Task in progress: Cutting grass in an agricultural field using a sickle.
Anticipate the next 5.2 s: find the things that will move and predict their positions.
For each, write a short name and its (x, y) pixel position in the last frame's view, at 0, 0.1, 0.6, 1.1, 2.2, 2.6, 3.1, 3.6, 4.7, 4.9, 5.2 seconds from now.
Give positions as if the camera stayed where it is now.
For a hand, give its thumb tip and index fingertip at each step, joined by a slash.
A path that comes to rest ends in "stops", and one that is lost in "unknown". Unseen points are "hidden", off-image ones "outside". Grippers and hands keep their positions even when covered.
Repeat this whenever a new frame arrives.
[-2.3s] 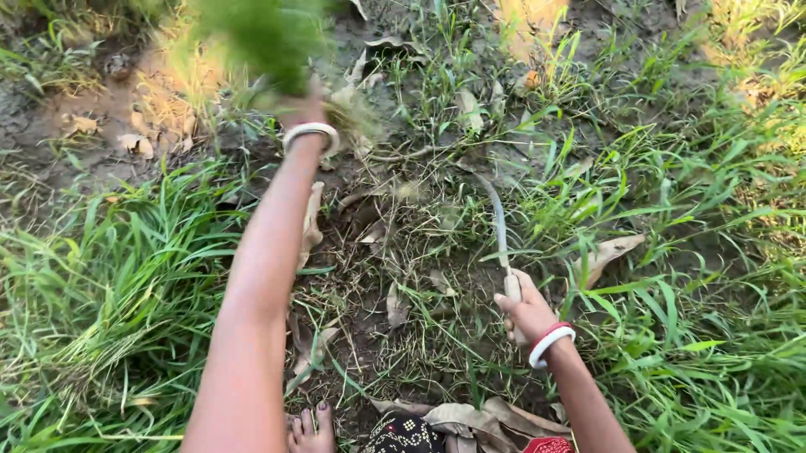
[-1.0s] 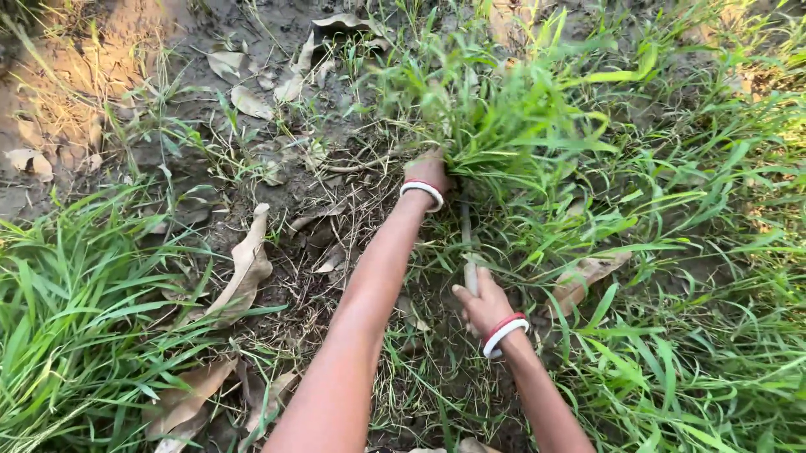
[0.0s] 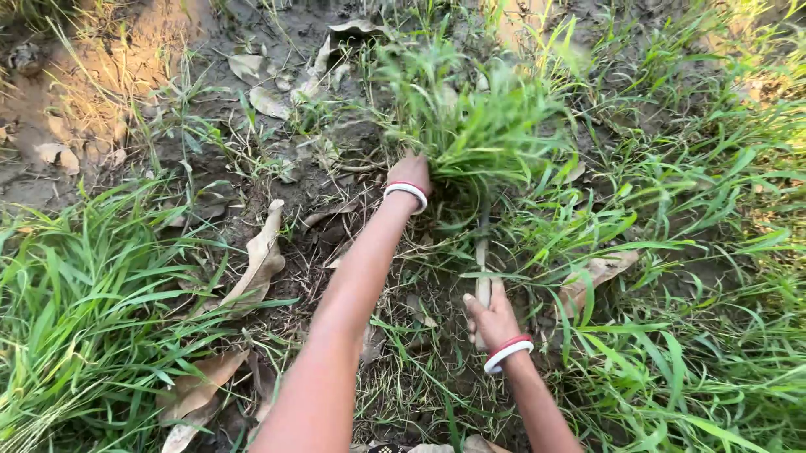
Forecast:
sickle with wooden handle: (482, 249) (482, 247) (473, 239) (414, 245) (412, 313) (380, 269) (428, 290) (456, 245) (431, 280) (429, 276) (422, 271)
bunch of cut green grass: (472, 132) (479, 133) (327, 109) (350, 105) (336, 101) (358, 74) (221, 69) (284, 150) (408, 191) (405, 178) (360, 194)
left hand: (420, 173)/(422, 154) (423, 169)/(425, 158) (364, 157)/(351, 147) (363, 165)/(351, 159) (356, 166)/(337, 154) (375, 150)/(370, 143) (259, 129)/(240, 124) (211, 170)/(210, 157) (342, 207)/(345, 199) (343, 212)/(341, 203) (311, 238)/(306, 232)
right hand: (465, 299)/(479, 278) (465, 300)/(481, 277) (461, 309)/(480, 275) (411, 311)/(423, 272) (440, 385)/(437, 336) (400, 334)/(398, 291) (477, 373)/(465, 315) (455, 314)/(460, 277) (431, 334)/(440, 298) (431, 334)/(440, 298) (424, 331)/(433, 293)

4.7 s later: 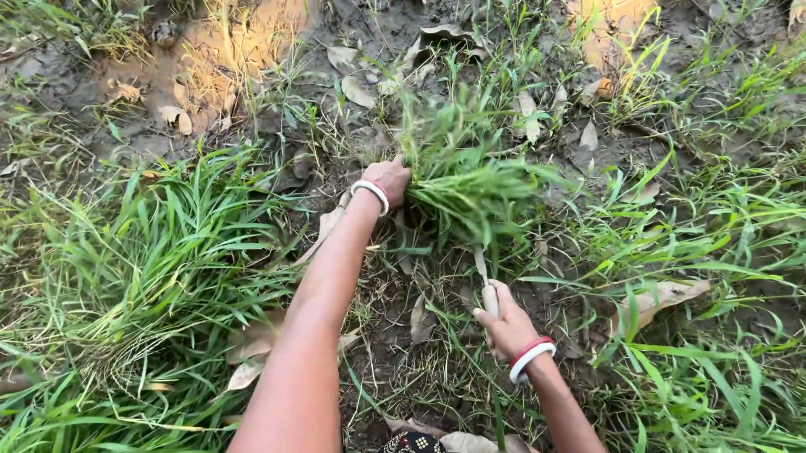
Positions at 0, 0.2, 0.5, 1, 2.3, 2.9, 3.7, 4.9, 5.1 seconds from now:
sickle with wooden handle: (480, 262) (479, 257) (472, 252) (456, 272) (516, 238) (431, 231) (403, 237) (433, 248) (425, 245)
bunch of cut green grass: (463, 179) (462, 165) (418, 175) (469, 202) (108, 36) (315, 90) (323, 125) (127, 88) (186, 92)
left hand: (398, 187)/(402, 180) (399, 192)/(398, 183) (368, 212)/(364, 206) (406, 203)/(412, 188) (164, 76)/(134, 90) (328, 152)/(303, 143) (337, 188)/(322, 173) (191, 129)/(169, 131) (237, 136)/(215, 124)
right hand: (475, 312)/(486, 281) (475, 312)/(487, 280) (469, 308)/(480, 275) (459, 319)/(466, 284) (522, 301)/(528, 273) (441, 286)/(448, 258) (415, 283)/(419, 253) (446, 307)/(451, 277) (442, 307)/(445, 275)

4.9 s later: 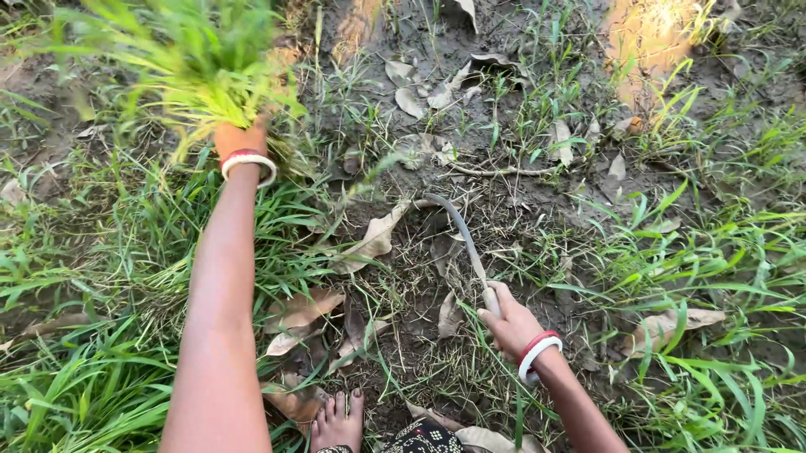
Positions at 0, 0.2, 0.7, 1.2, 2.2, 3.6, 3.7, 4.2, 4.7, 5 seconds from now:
sickle with wooden handle: (474, 255) (467, 251) (460, 229) (460, 232) (459, 235) (458, 234) (458, 234) (449, 246) (464, 246) (472, 244)
bunch of cut green grass: (220, 73) (269, 84) (408, 117) (422, 130) (437, 149) (444, 147) (446, 146) (449, 148) (393, 108) (208, 40)
left hand: (266, 117)/(246, 117) (306, 128)/(287, 116) (392, 168)/(375, 160) (389, 171)/(383, 160) (396, 182)/(393, 169) (398, 176)/(397, 168) (398, 177)/(397, 169) (398, 173)/(397, 168) (333, 134)/(332, 125) (236, 99)/(210, 103)
right hand: (481, 313)/(487, 286) (476, 312)/(482, 283) (464, 278)/(473, 252) (463, 281)/(474, 253) (459, 282)/(470, 254) (457, 280)/(469, 254) (457, 282)/(470, 255) (454, 298)/(462, 275) (467, 309)/(475, 281) (474, 306)/(482, 278)

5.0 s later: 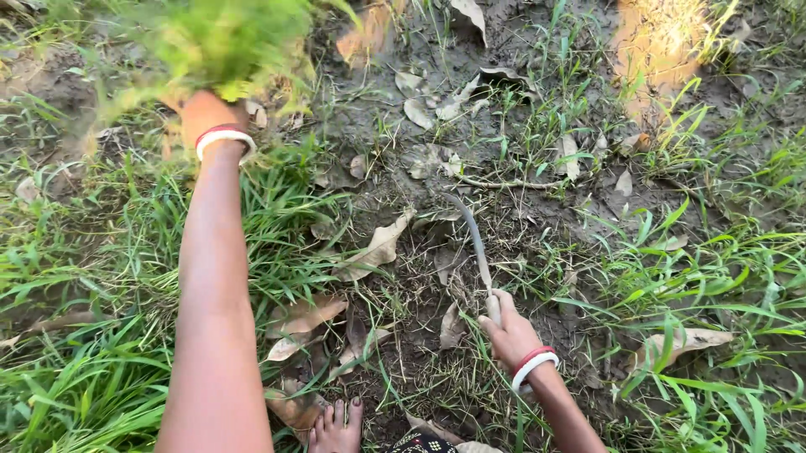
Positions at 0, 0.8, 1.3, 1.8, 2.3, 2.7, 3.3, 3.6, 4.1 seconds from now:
sickle with wooden handle: (481, 257) (456, 255) (498, 266) (388, 214) (259, 157) (303, 137) (368, 115) (377, 129) (375, 133)
bunch of cut green grass: (227, 48) (343, 148) (212, 203) (230, 208) (224, 211) (208, 214) (201, 224) (195, 221) (164, 170)
left hand: (251, 106)/(225, 109) (286, 159)/(268, 151) (203, 243)/(183, 237) (210, 253)/(194, 247) (211, 255)/(191, 246) (198, 260)/(177, 251) (186, 273)/(164, 261) (184, 274)/(159, 258) (152, 223)/(106, 199)
right hand: (481, 320)/(490, 291) (463, 321)/(471, 292) (506, 329)/(515, 299) (411, 288)/(417, 250) (276, 251)/(293, 207) (319, 205)/(330, 177) (378, 172)/(388, 150) (380, 185)/(389, 166) (375, 181)/(383, 165)

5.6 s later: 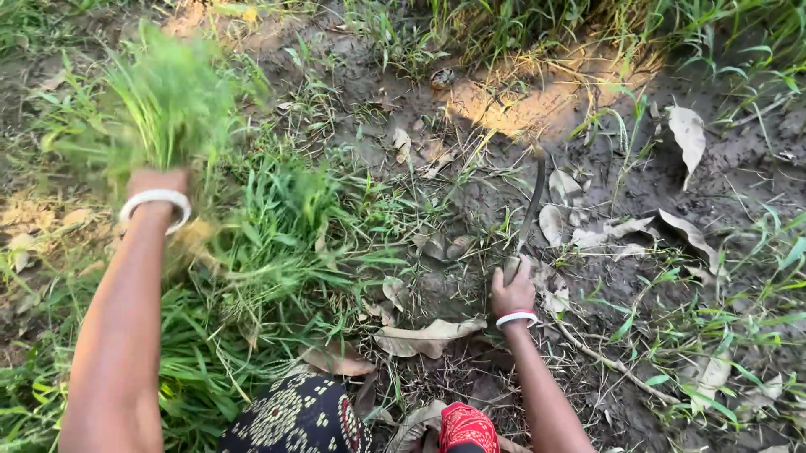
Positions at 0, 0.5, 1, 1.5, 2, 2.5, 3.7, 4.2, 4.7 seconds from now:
sickle with wooden handle: (530, 216) (533, 208) (532, 204) (456, 304) (411, 281) (376, 275) (399, 319) (420, 287) (415, 300)
bunch of cut green grass: (166, 113) (412, 199) (222, 186) (338, 124) (388, 179) (398, 188) (424, 225) (304, 87) (429, 207)
left hand: (187, 171)/(166, 181) (342, 224)/(343, 217) (192, 187)/(175, 170) (319, 195)/(300, 178) (377, 242)/(355, 222) (368, 234)/(360, 219) (361, 235)/(366, 227) (321, 148)/(299, 146) (369, 225)/(373, 213)
right hand: (498, 269)/(522, 255) (498, 265)/(522, 250) (500, 258)/(520, 246) (465, 353)/(470, 337) (414, 310)/(420, 302) (380, 307)/(382, 292) (423, 363)/(418, 351) (431, 324)/(422, 319) (423, 334)/(416, 326)

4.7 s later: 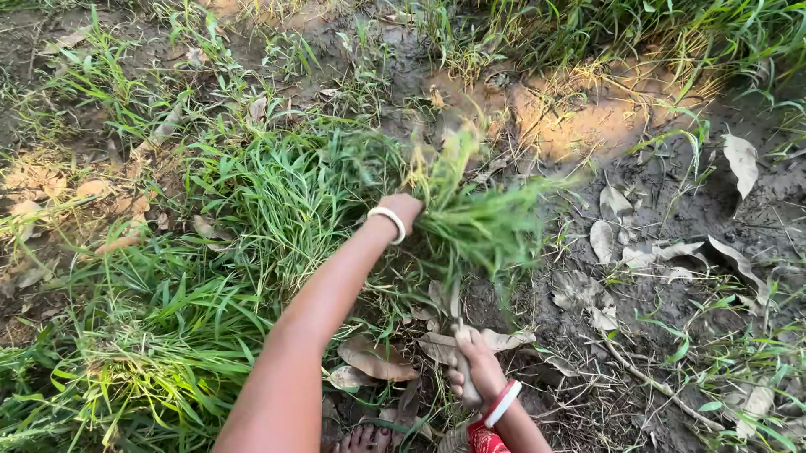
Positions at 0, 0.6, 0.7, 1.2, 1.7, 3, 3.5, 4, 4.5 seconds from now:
sickle with wooden handle: (455, 302) (466, 292) (474, 294) (408, 249) (403, 265) (487, 310) (458, 251) (495, 298) (470, 284)
bunch of cut green grass: (469, 211) (421, 161) (377, 109) (379, 113) (394, 115) (497, 175) (467, 139) (460, 133) (280, 29)
left hand: (407, 222)/(411, 212) (378, 195)/(371, 184) (360, 176)/(345, 166) (362, 171)/(347, 155) (372, 176)/(350, 156) (449, 216)/(441, 204) (451, 196)/(435, 183) (440, 192)/(431, 171) (332, 87)/(317, 85)
right hand: (462, 337)/(453, 328) (471, 351)/(462, 337) (473, 355)/(466, 343) (408, 290)/(409, 283) (414, 312)/(408, 306) (487, 365)/(484, 353) (454, 273)/(462, 262) (489, 350)/(485, 337) (468, 335)/(465, 327)

